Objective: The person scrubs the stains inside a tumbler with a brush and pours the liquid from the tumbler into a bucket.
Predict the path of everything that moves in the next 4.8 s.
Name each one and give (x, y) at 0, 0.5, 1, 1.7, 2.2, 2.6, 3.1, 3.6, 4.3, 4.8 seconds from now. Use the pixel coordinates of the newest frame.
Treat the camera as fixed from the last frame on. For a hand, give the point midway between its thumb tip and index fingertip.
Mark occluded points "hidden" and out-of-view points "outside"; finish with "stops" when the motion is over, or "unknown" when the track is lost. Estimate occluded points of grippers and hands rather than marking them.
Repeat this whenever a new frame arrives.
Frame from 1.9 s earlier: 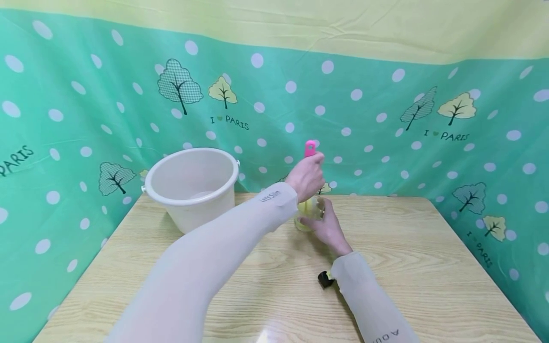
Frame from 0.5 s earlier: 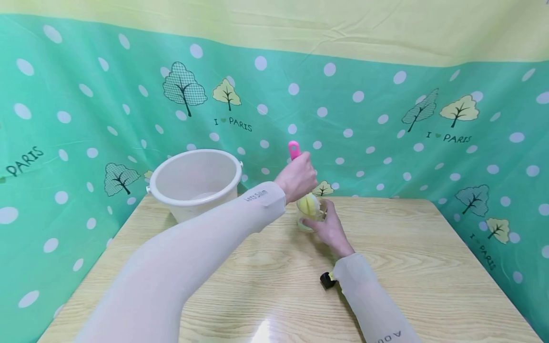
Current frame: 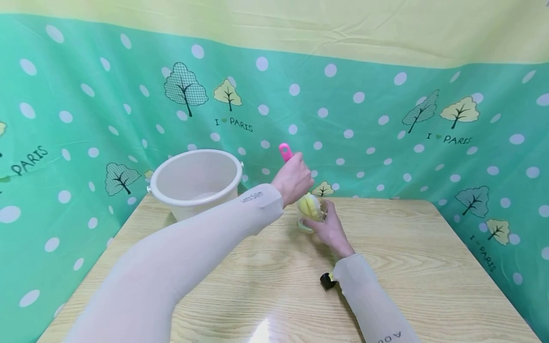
pink-handled yellow sponge brush: (298, 182) (296, 183) (290, 189) (284, 194) (281, 196) (281, 197) (281, 198) (281, 199) (279, 198) (276, 196)
left hand: (292, 181) (287, 185) (288, 195) (285, 198) (281, 200) (281, 202) (281, 204) (280, 205) (279, 204) (276, 202)

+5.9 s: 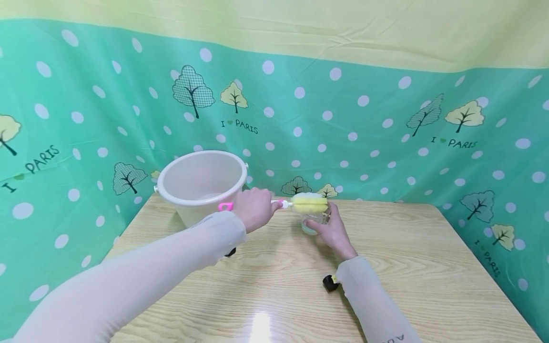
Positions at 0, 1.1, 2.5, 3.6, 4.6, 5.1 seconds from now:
pink-handled yellow sponge brush: (274, 204) (267, 213) (252, 223) (245, 237) (245, 245) (245, 246)
left hand: (271, 210) (259, 220) (241, 233) (237, 246) (238, 251) (238, 253)

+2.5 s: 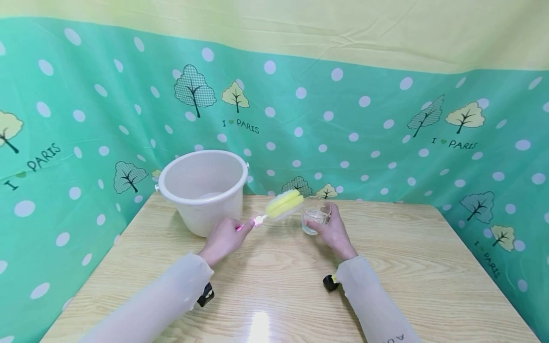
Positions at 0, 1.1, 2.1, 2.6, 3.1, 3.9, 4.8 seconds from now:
pink-handled yellow sponge brush: (253, 223) (246, 237) (246, 245) (246, 246) (247, 246) stops
left hand: (242, 233) (237, 246) (239, 251) stops

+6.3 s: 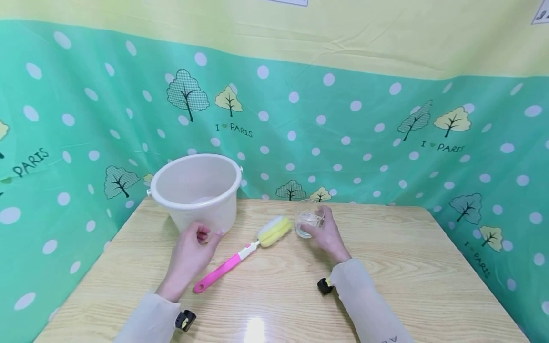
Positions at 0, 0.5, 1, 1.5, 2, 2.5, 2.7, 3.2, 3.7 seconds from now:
left hand: (210, 234) (198, 227) (184, 218) (173, 211) (166, 206) (164, 204) stops

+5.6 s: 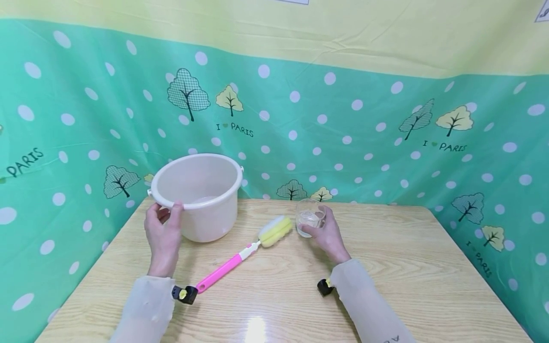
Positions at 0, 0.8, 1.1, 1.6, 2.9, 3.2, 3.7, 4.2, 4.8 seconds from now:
clear glass tumbler: (309, 219) (310, 217) (311, 217) (310, 216) (299, 197) (295, 194) (289, 190) (283, 186) (273, 182)
right hand: (308, 216) (308, 213) (309, 213) (309, 212) (298, 194) (294, 191) (287, 185) (280, 182) (270, 180)

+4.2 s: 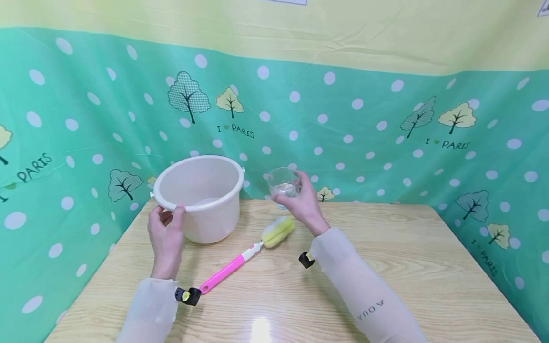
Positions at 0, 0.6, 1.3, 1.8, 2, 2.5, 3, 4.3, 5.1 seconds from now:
clear glass tumbler: (284, 187) (274, 183) (265, 180) (261, 180) (259, 180) (256, 177) (255, 174) (252, 170) (249, 167)
right hand: (281, 183) (271, 181) (263, 177) (258, 178) (256, 178) (251, 175) (250, 171) (245, 167) (243, 165)

